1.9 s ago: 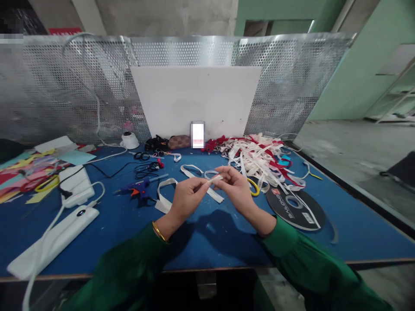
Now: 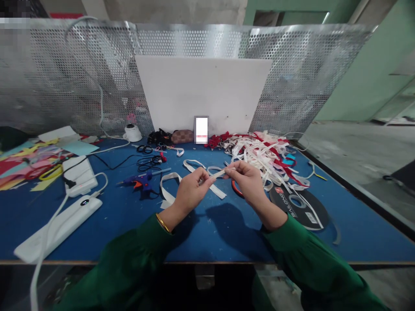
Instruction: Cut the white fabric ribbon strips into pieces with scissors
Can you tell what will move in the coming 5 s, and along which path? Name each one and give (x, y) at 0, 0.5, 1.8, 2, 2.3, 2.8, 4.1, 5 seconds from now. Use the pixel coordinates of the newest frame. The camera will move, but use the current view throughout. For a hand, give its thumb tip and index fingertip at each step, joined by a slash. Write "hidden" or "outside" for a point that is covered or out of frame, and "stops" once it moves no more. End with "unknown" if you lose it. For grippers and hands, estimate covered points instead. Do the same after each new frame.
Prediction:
left hand: (214, 179)/(207, 184) (211, 175)/(208, 179) (212, 178)/(211, 178) (216, 180)/(208, 182) (215, 178)/(206, 183) (215, 178)/(210, 182) (214, 174)/(215, 179) (214, 178)/(208, 177)
right hand: (225, 169)/(227, 171) (220, 174)/(221, 176) (226, 167)/(228, 171) (226, 168)/(228, 171) (226, 168)/(227, 172) (225, 168)/(228, 172) (219, 175)/(220, 176) (223, 170)/(225, 173)

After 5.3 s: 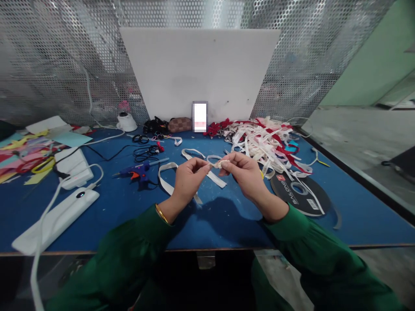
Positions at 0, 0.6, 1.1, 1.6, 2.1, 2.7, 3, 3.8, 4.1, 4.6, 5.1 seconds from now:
left hand: (213, 166)/(210, 169) (215, 169)/(215, 172) (214, 168)/(217, 172) (211, 163)/(209, 165) (218, 171)/(214, 171) (212, 165)/(210, 171) (215, 167)/(216, 171) (211, 164)/(210, 162) (217, 171)/(213, 170) (215, 166)/(210, 165) (214, 166)/(213, 171)
right hand: (220, 162)/(222, 165) (214, 169)/(218, 170) (215, 168)/(215, 166) (226, 156)/(228, 160) (226, 156)/(228, 160) (215, 167)/(219, 169) (214, 168)/(219, 169) (225, 159)/(226, 161) (226, 157)/(228, 160) (226, 158)/(227, 160) (215, 168)/(217, 170)

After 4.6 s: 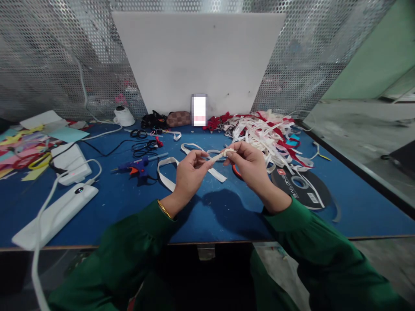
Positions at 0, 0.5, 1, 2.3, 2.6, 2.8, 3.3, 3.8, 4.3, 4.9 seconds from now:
left hand: (214, 160)/(210, 159) (213, 160)/(213, 165) (215, 162)/(217, 166) (216, 163)/(213, 169) (220, 168)/(222, 167) (218, 164)/(221, 167) (221, 165)/(220, 170) (219, 164)/(217, 174) (220, 163)/(214, 176) (217, 164)/(215, 167)
right hand: (226, 152)/(227, 153) (215, 162)/(217, 164) (216, 161)/(216, 158) (218, 156)/(221, 159) (222, 155)/(223, 159) (221, 155)/(222, 158) (219, 158)/(222, 161) (214, 161)/(220, 165) (216, 166)/(218, 169) (220, 161)/(222, 165)

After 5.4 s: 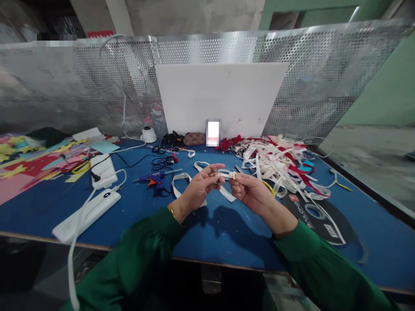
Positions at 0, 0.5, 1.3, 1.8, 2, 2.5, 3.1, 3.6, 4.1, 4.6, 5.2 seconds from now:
white printed fabric ribbon strip: (228, 175) (226, 177) (218, 182) (214, 170) (212, 171) (219, 182) (209, 175) (203, 171) (204, 168) (212, 169) (215, 174)
scissors with red and yellow handles: (267, 186) (267, 186) (267, 186) (267, 186) (267, 186) (267, 186) (267, 186) (248, 183) (306, 194) (243, 160) (239, 162)
left hand: (221, 178)/(224, 167) (224, 177)/(224, 176) (221, 175)/(223, 177) (201, 157)/(200, 162) (192, 156)/(191, 159) (207, 163)/(208, 171) (222, 179)/(219, 180) (214, 173)/(214, 175) (214, 166)/(212, 169) (223, 168)/(221, 173) (231, 181)/(227, 179)
right hand: (233, 179)/(235, 180) (229, 177)/(229, 181) (225, 187)/(215, 183) (230, 180)/(233, 186) (228, 182)/(233, 187) (220, 186)/(225, 187) (227, 183)/(230, 184) (257, 192)/(256, 182) (304, 205)/(292, 187) (234, 174)/(236, 169) (231, 179)/(234, 172)

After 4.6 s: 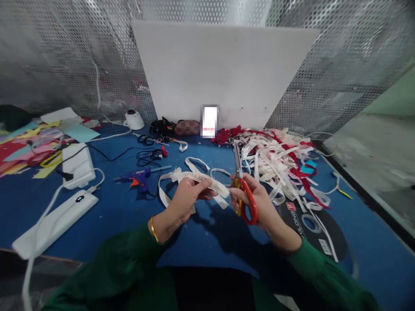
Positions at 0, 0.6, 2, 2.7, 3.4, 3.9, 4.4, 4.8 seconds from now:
white printed fabric ribbon strip: (202, 180) (205, 185) (193, 172) (191, 171) (191, 173) (192, 173) (191, 172) (191, 169)
scissors with red and yellow handles: (241, 184) (235, 183) (234, 194) (232, 194) stops
left hand: (216, 180)/(213, 183) (224, 195)/(220, 189) (207, 180)/(202, 169) (206, 179)/(202, 168) (207, 184)/(204, 170) (208, 185)/(204, 170) (208, 181)/(203, 169) (206, 179)/(202, 168)
right hand: (228, 190)/(231, 179) (224, 195)/(228, 183) (230, 213)/(227, 195) (229, 212)/(228, 195) (227, 213)/(225, 196) (227, 213)/(225, 197) (228, 212)/(227, 195) (229, 212)/(227, 195)

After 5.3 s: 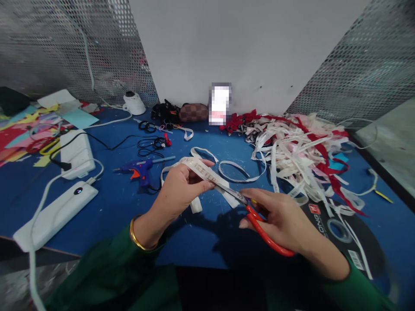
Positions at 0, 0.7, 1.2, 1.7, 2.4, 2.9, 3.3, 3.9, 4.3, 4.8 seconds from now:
left hand: (218, 183)/(214, 166) (221, 186)/(217, 168) (220, 185)/(216, 167) (215, 177)/(211, 163) (222, 182)/(215, 165) (212, 170)/(210, 165) (219, 179)/(213, 169) (219, 178)/(213, 164) (211, 169)/(208, 163) (218, 178)/(213, 169)

